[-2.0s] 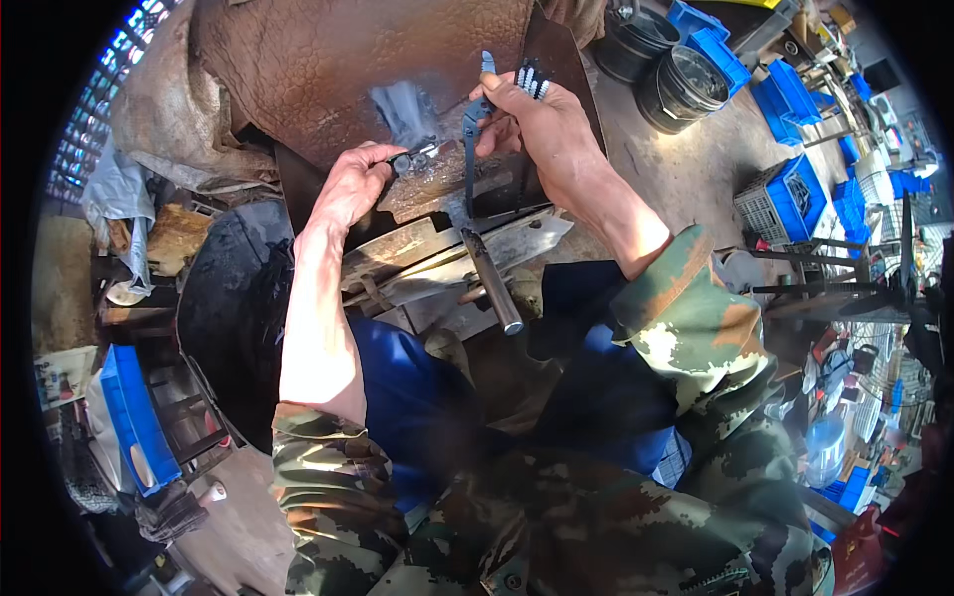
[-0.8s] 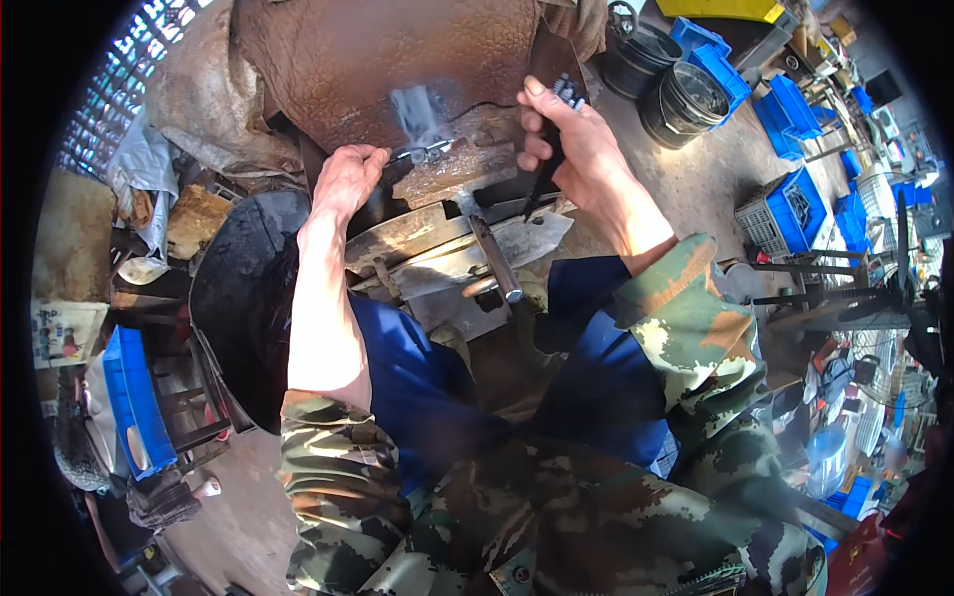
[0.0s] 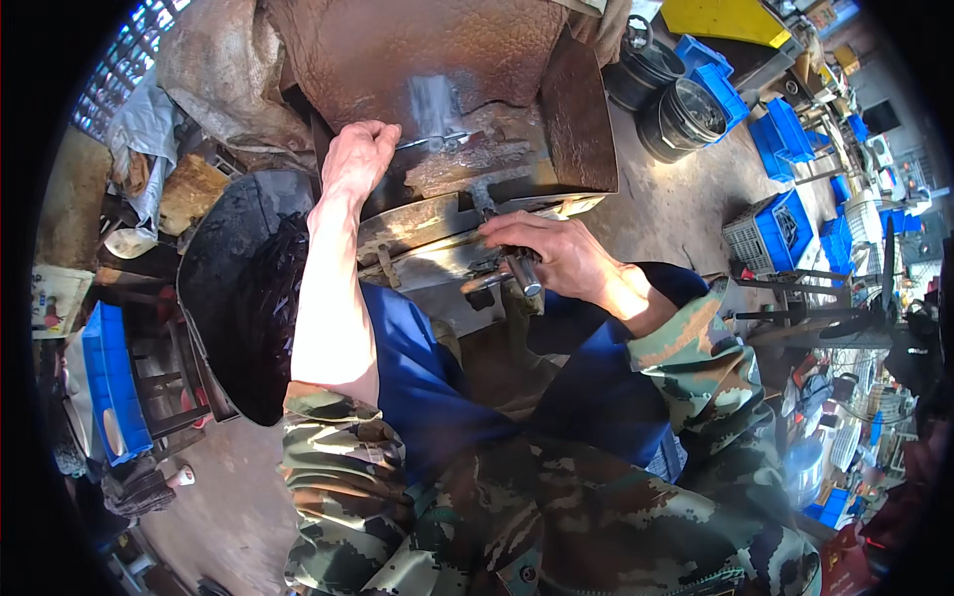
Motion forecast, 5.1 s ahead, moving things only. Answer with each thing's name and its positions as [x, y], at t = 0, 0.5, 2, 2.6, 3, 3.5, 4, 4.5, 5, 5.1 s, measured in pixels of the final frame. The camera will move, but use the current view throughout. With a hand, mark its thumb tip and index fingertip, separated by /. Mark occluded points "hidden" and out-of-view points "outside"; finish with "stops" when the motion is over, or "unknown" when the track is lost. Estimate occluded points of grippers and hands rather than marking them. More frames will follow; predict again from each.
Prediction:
hinged press block with steel lever handle: [507, 243] [496, 123] [455, 52] [453, 52] [450, 47] [476, 41] [473, 45] [469, 50] [474, 39] [480, 39]
bundle of dark metal blanks: [520, 256] [528, 126] [492, 73] [493, 75] [493, 65] hidden hidden hidden [503, 10] [507, 13]
slender metal scissor blank: [423, 142] hidden hidden [380, 86] stops
left hand: [393, 128]/[386, 138] [382, 93]/[384, 92] [397, 88]/[399, 91] [246, 279]/[243, 272] [266, 278]/[247, 262] [280, 276]/[262, 267] [285, 280]/[275, 272] [286, 295]/[284, 292] [236, 302]/[230, 289] [244, 312]/[241, 300]
right hand: [509, 272]/[493, 242] [476, 132]/[478, 116] [448, 11]/[462, 20] [447, 11]/[455, 23] [451, 8]/[454, 19] [471, 15]/[479, 20] unknown

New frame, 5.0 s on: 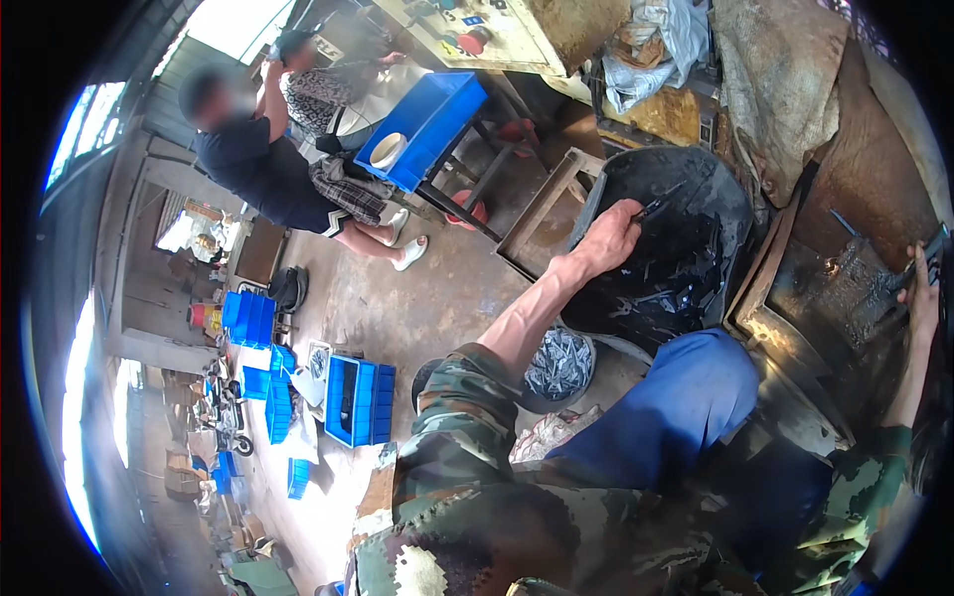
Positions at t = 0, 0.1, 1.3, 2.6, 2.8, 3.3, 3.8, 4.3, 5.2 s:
hinged press block with steel lever handle: [911, 268] [911, 268] [909, 264] [928, 269] [927, 268] [930, 271] [929, 261] [928, 257] [930, 274]
slender metal scissor blank: [653, 207] [652, 223] [887, 226] [909, 276] [908, 274] [911, 275] stops
slender metal scissor blank: [645, 210] [643, 221] [863, 201] [905, 266] [905, 264] [906, 266] [909, 264] [910, 269] [911, 273]
left hand: [636, 227]/[640, 214] [634, 240]/[639, 229] [861, 246]/[867, 251] [894, 286]/[890, 301] [896, 288]/[891, 303] [898, 285]/[894, 303] [902, 288]/[901, 301] [907, 284]/[906, 297] [906, 294]/[906, 293]
right hand: [916, 248]/[913, 248] [916, 248]/[914, 244] [915, 243]/[912, 241] [926, 268]/[920, 256] [926, 273]/[921, 263] [927, 268]/[921, 258] [927, 268]/[920, 260] [924, 259]/[913, 250] [929, 268]/[923, 255]

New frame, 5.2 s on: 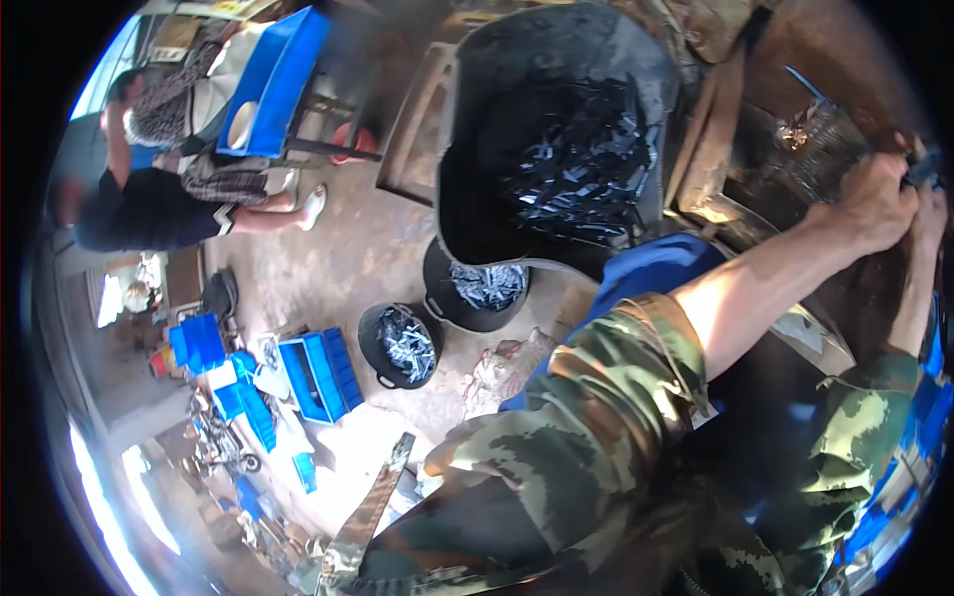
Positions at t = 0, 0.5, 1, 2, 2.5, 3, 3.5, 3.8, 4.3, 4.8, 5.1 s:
hinged press block with steel lever handle: [921, 167] [923, 185] [925, 209] [808, 348] stops
bundle of dark metal blanks: hidden hidden [927, 233] [897, 295] [913, 291] [924, 282] [919, 298] [921, 301] [911, 310] [854, 353] [799, 365]
slender metal scissor blank: [808, 85] [808, 85] [819, 117] [833, 176] [829, 171] [897, 239] [879, 272] hidden hidden hidden hidden
slender metal scissor blank: [915, 173] hidden hidden hidden hidden hidden [844, 188] [847, 190] [838, 192] [805, 186] [804, 171]
slender metal scissor blank: [909, 167] [907, 150] [903, 130] hidden hidden hidden hidden hidden hidden hidden [793, 121]
left hand: [905, 191]/[903, 188] [904, 163]/[896, 169] [891, 112]/[895, 167] [825, 185]/[817, 170] [827, 175]/[819, 166] [888, 236]/[872, 224] [829, 177]/[823, 171] [839, 197]/[829, 191] [834, 202]/[829, 194] [807, 154]/[794, 143] [799, 138]/[785, 130]

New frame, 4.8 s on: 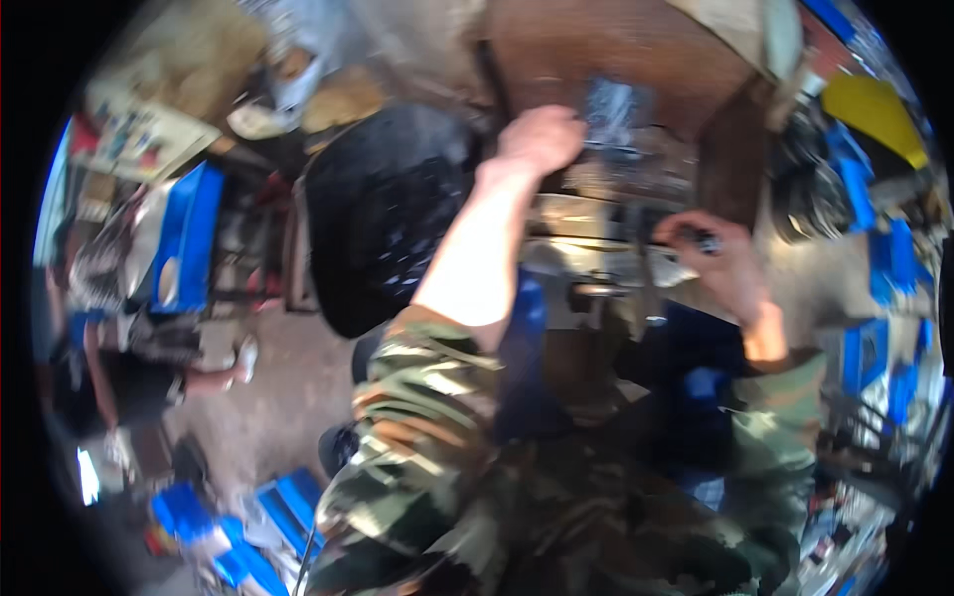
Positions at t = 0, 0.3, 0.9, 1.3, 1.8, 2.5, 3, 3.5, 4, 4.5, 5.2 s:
hinged press block with steel lever handle: [647, 265] [644, 263] [687, 139] [655, 54] [669, 50] [671, 48] [670, 42] [668, 45] [652, 63] hidden hidden
bundle of dark metal blanks: [701, 241] [652, 287] [720, 163] [691, 64] [698, 58] [699, 50] [697, 54] [692, 68] [677, 101] [674, 106] [676, 95]
slender metal scissor blank: [599, 152] [590, 141] [575, 103] [561, 72] stops
slender metal scissor blank: hidden [555, 109] [592, 72] [620, 76] [639, 72] [640, 71] [644, 70] [646, 73] [616, 66] [599, 64] [610, 69]
left hand: [577, 126]/[571, 126] [562, 118]/[557, 121] [596, 81]/[592, 78] [607, 85]/[609, 81] [627, 82]/[627, 86] [632, 87]/[632, 95] [634, 86]/[635, 93] [636, 88]/[635, 91] [608, 74]/[608, 82] [606, 71]/[605, 83] [610, 67]/[606, 77]
right hand: [680, 245]/[668, 233] [654, 300]/[636, 269] [671, 144]/[675, 129] [653, 33]/[658, 49] [662, 32]/[657, 36] [662, 31]/[662, 31] [657, 28]/[657, 32] [656, 29]/[660, 29] [649, 31]/[654, 35] [646, 32]/[652, 34] unknown

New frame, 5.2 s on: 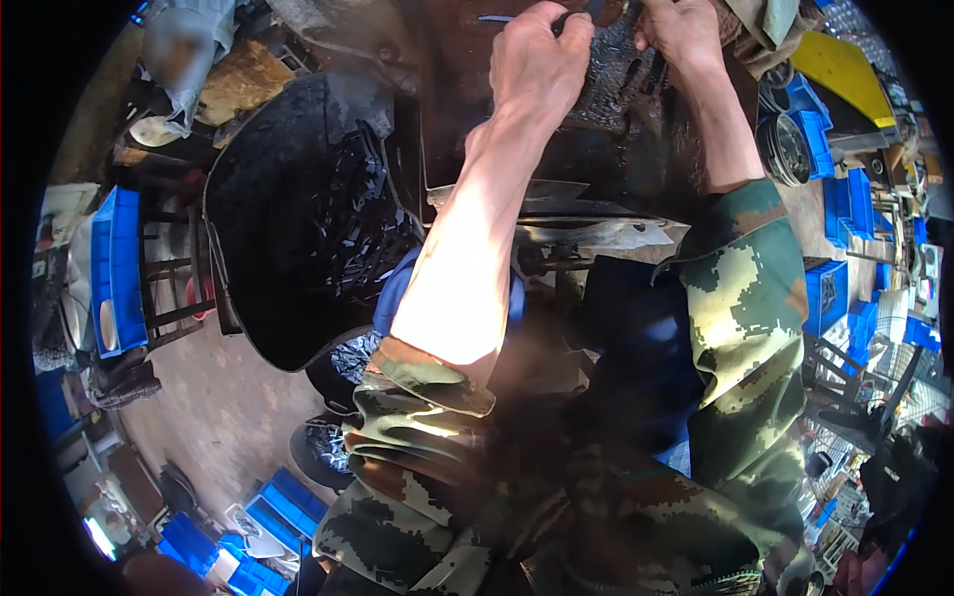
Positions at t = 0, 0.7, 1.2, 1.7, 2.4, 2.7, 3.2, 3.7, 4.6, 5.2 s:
hinged press block with steel lever handle: hidden [628, 7] outside outside outside outside outside outside outside [659, 44]
bundle of dark metal blanks: [658, 50] [661, 37] [661, 23] [656, 18] [656, 24] [650, 21] [649, 15] [647, 16] [642, 14] [684, 103]
slender metal scissor blank: [578, 15] [590, 13] [593, 18] [591, 26] [587, 23] [578, 30] [566, 27] [560, 21] [549, 21] outside
left hand: [581, 13]/[572, 24] [584, 23]/[571, 31] [585, 20]/[571, 27] [584, 31]/[574, 38] [580, 37]/[573, 40] [575, 41]/[574, 40] [567, 43]/[569, 49] [563, 35]/[561, 33] [555, 35]/[563, 41] [518, 10]/[524, 15]

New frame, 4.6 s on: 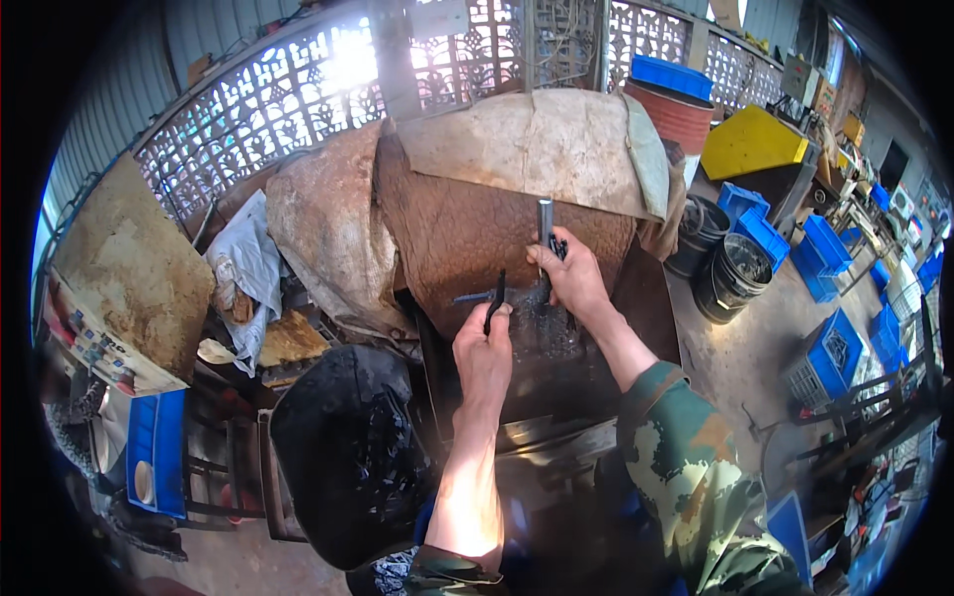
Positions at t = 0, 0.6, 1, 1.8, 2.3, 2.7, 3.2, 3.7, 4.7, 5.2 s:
hinged press block with steel lever handle: [544, 250] [567, 293] [589, 451] [585, 449] [585, 449] [585, 449] [587, 450] [609, 384] [554, 251] [553, 246]
bundle of dark metal blanks: [556, 265] [597, 328] [603, 333] [616, 342] [638, 373] [648, 388] [617, 463] [635, 399] [575, 265] [578, 271]
slender metal scissor blank: [477, 297] [477, 297] [477, 297] [557, 322] [600, 347] hidden hidden hidden hidden hidden
slender metal scissor blank: [496, 301] [463, 292] [501, 320] [540, 322] [515, 334] [529, 357] [522, 357] [507, 340] [473, 300] [473, 300]
left hand: [502, 311]/[510, 312] [473, 304]/[479, 302] [507, 329]/[499, 326] [547, 336]/[553, 346] [511, 344]/[515, 342] [516, 365]/[528, 359] [503, 351]/[497, 351] [515, 313]/[500, 303] [403, 340]/[404, 328] [390, 425]/[398, 403]
right hand: [531, 248]/[536, 247] [554, 299]/[557, 298] [594, 468]/[578, 448] [590, 326]/[582, 325] [626, 318]/[616, 329] [656, 331]/[645, 344] [612, 465]/[589, 448] [593, 397]/[591, 375] [542, 240]/[547, 232] [540, 243]/[543, 235]

